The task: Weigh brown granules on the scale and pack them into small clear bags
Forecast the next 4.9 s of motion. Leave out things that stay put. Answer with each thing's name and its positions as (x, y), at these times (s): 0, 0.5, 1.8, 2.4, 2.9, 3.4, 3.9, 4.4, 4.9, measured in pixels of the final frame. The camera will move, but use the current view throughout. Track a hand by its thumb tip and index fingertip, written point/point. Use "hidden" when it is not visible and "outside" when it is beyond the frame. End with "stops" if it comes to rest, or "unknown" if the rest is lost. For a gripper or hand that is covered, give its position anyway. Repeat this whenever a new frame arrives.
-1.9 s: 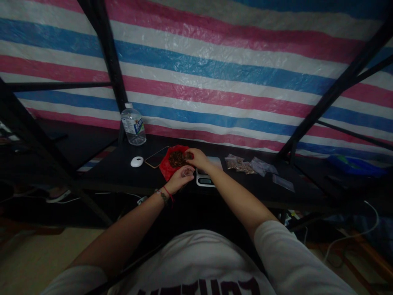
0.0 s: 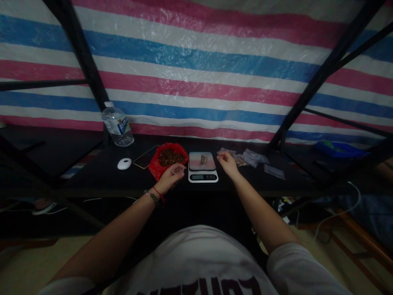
small clear plastic cup: (204, 160) (204, 160) (191, 150) (178, 151) (177, 153) (179, 154) (200, 149) (206, 159) (204, 161)
right hand: (217, 157)/(218, 158) (224, 160)/(228, 168) (191, 157)/(187, 147) (180, 156)/(174, 149) (179, 158)/(173, 150) (179, 158)/(175, 150) (197, 152)/(199, 145) (207, 159)/(209, 150) (225, 162)/(228, 168)

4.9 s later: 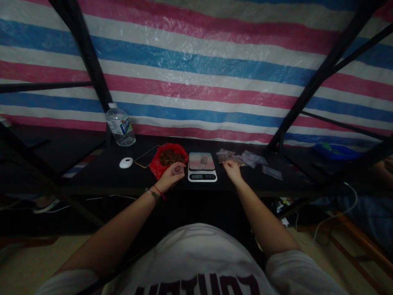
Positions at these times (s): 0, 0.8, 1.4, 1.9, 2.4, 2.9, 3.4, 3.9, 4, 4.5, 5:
small clear plastic cup: (204, 161) (204, 161) (203, 158) (194, 173) (198, 172) (204, 158) hidden hidden hidden (214, 162) (215, 163)
small clear zip bag: (177, 170) (181, 172) (184, 174) (187, 177) (184, 174) (176, 182) (180, 191) (188, 166) (180, 162) (179, 163) (179, 166)
left hand: (186, 174)/(185, 167) (189, 177)/(186, 168) (193, 184)/(189, 173) (195, 186)/(193, 174) (191, 178)/(190, 171) (171, 162)/(193, 170) (181, 174)/(195, 187) (191, 176)/(191, 173) (187, 171)/(187, 169) (185, 170)/(185, 168) (186, 173)/(184, 169)
right hand: (224, 162)/(227, 168) (219, 160)/(219, 162) (201, 160)/(202, 153) (192, 181)/(191, 172) (196, 178)/(190, 163) (202, 162)/(201, 153) (188, 185)/(187, 186) (208, 161)/(206, 158) (212, 159)/(211, 155) (211, 163)/(210, 158) (210, 165)/(210, 156)

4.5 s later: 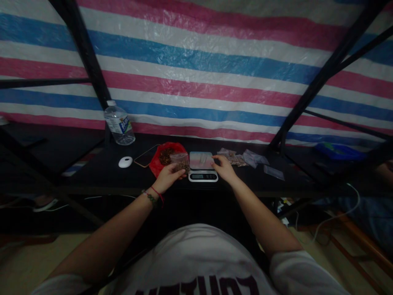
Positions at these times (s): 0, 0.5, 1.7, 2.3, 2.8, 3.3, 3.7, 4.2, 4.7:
small clear plastic cup: (216, 162) (216, 162) hidden (228, 165) stops
small clear zip bag: (179, 163) (179, 165) (184, 177) (197, 172) (220, 176) (217, 178) (223, 173) (226, 173) (226, 172)
left hand: (186, 171)/(186, 168) (187, 173)/(184, 169) (186, 174)/(188, 172) (194, 170)/(197, 169) (179, 157)/(178, 157) (180, 161)/(178, 159) (178, 160)/(175, 159) (177, 158)/(175, 157) (178, 154)/(173, 156)
right hand: (213, 163)/(211, 157) (211, 165)/(211, 156) (219, 163)/(219, 156) (200, 178)/(197, 162) (217, 177)/(215, 173) (216, 180)/(214, 176) (220, 177)/(219, 172) (223, 174)/(222, 170) (224, 173)/(222, 170)

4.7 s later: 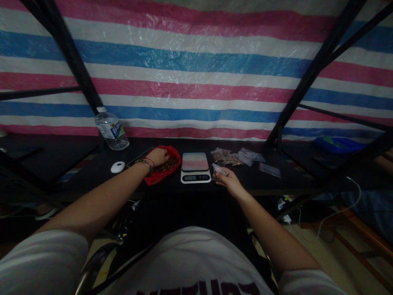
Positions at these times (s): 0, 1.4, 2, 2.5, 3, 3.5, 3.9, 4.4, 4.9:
small clear zip bag: (219, 172) (220, 173) (218, 178) (217, 181) (215, 181) (215, 180) (213, 179) (214, 178) (206, 179)
left hand: (170, 157)/(167, 159) (201, 159)/(201, 157) (190, 147)/(193, 148) (185, 170)/(187, 170) (188, 184)/(185, 177) (188, 183)/(184, 177) (188, 183)/(184, 178) (188, 183)/(185, 178) (194, 183)/(195, 170)
right hand: (216, 173)/(215, 170) (217, 173)/(215, 170) (213, 181)/(216, 182) (211, 184)/(211, 185) (211, 183)/(208, 181) (211, 183)/(208, 179) (209, 183)/(206, 181) (212, 181)/(208, 179) (202, 186)/(205, 179)

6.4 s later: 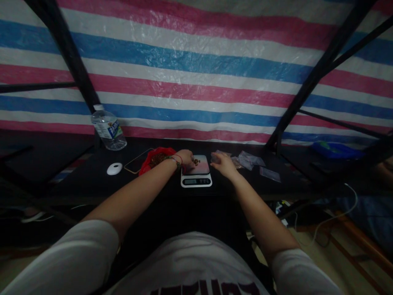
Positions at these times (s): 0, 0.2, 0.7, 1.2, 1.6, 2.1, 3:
small clear zip bag: (215, 159) (207, 159) (200, 160) (201, 157) stops
small portion of brown granules: (195, 161) (196, 161) (197, 160) hidden hidden hidden (202, 156)
right hand: (212, 164)/(212, 154) (207, 163)/(205, 154) (198, 164)/(198, 160) (201, 158)/(202, 151) (204, 164)/(203, 157) (202, 165)/(202, 160) (198, 159)/(201, 155)

